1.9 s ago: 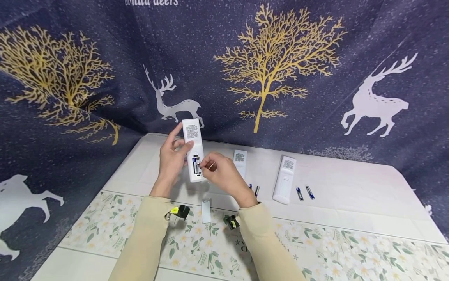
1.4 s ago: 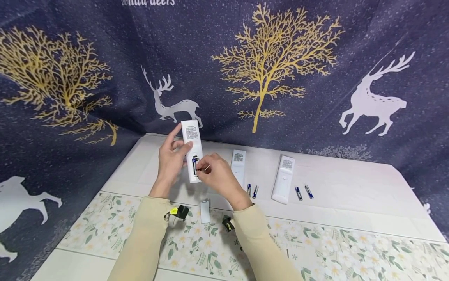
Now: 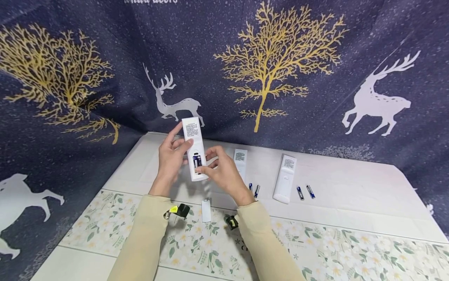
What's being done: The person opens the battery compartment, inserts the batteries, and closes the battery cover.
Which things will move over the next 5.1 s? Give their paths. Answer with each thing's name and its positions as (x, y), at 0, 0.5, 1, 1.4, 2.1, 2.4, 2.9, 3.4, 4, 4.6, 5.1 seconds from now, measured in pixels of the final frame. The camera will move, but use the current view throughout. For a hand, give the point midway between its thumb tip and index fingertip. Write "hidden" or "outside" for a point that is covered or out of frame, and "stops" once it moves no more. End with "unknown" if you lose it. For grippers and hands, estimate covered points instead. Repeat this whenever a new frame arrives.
white battery cover: (206, 211) (206, 211) (206, 211) (206, 211) (206, 211) (206, 211) (206, 211) (206, 211) (201, 210) (207, 185) (211, 163)
right hand: (200, 162) (201, 162) (202, 160) (203, 160) (203, 172) (205, 188) (204, 202) (205, 209) (199, 206) (205, 180) (210, 158)

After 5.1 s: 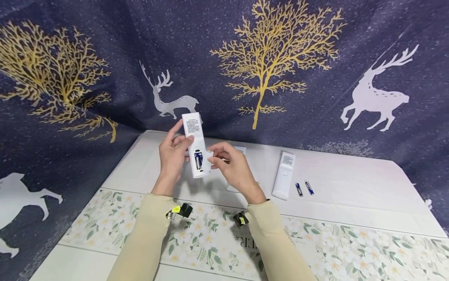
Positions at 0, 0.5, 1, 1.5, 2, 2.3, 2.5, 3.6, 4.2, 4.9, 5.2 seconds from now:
white remote control: (195, 145) (198, 146) (199, 146) (200, 146) (203, 145) (203, 146) (203, 146) (198, 150) (200, 164) (198, 167) (196, 167)
white battery cover: (208, 161) (204, 161) (202, 162) (203, 163) (205, 162) (205, 162) (206, 162) (198, 165) (200, 176) (197, 178) (195, 177)
left hand: (185, 128) (188, 128) (189, 128) (190, 128) (195, 130) (196, 131) (196, 132) (191, 133) (193, 148) (192, 151) (190, 152)
right hand: (208, 155) (203, 156) (200, 156) (205, 145) (207, 144) (208, 144) (208, 145) (202, 154) (202, 165) (200, 171) (197, 172)

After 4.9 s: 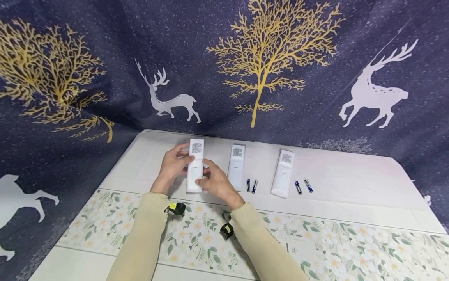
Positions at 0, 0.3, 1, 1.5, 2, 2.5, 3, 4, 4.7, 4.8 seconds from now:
left hand: (190, 151) (188, 152) (184, 153) (183, 153) (180, 149) (187, 147) (197, 144) (225, 146) (229, 150) (230, 150)
right hand: (199, 170) (196, 171) (193, 175) (192, 175) (196, 172) (203, 167) (215, 161) (247, 156) stops

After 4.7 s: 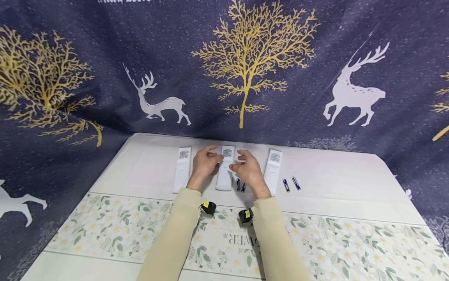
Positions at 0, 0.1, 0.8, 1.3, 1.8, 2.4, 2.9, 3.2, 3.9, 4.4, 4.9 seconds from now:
white remote control: (225, 168) (225, 168) (225, 167) (224, 167) (224, 163) (219, 157) (218, 157) stops
white battery cover: (224, 177) (224, 177) (224, 177) (222, 176) (224, 173) (222, 168) (221, 168) stops
left hand: (219, 151) (219, 151) (218, 152) (220, 153) (218, 145) (214, 137) (214, 136) (214, 136) (213, 135) stops
right hand: (233, 159) (234, 158) (231, 161) (228, 162) (226, 157) (222, 159) (220, 161) (220, 161) (220, 160) (219, 160) (215, 161)

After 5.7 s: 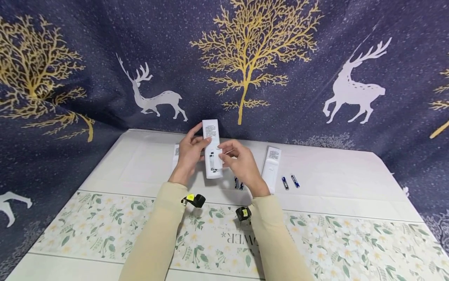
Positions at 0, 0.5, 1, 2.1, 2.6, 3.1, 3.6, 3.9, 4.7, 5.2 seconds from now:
white battery cover: (217, 159) (225, 155) (231, 160) (239, 163) stops
right hand: (218, 152) (226, 149) (232, 153) (241, 158) (242, 158) (239, 160) (243, 169) (244, 175) (240, 185) (241, 181)

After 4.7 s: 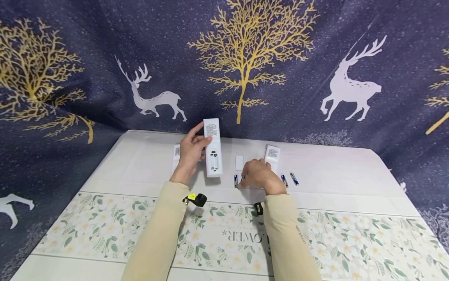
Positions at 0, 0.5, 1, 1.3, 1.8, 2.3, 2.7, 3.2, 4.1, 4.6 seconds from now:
blue and silver battery: (242, 182) (241, 179) (239, 166) (237, 161) (233, 154) (221, 158) (220, 158) (216, 161) (217, 160) (216, 158)
right hand: (240, 184) (241, 180) (238, 165) (236, 160) (232, 155) (222, 158) (220, 160) (218, 166) (214, 166) (215, 155)

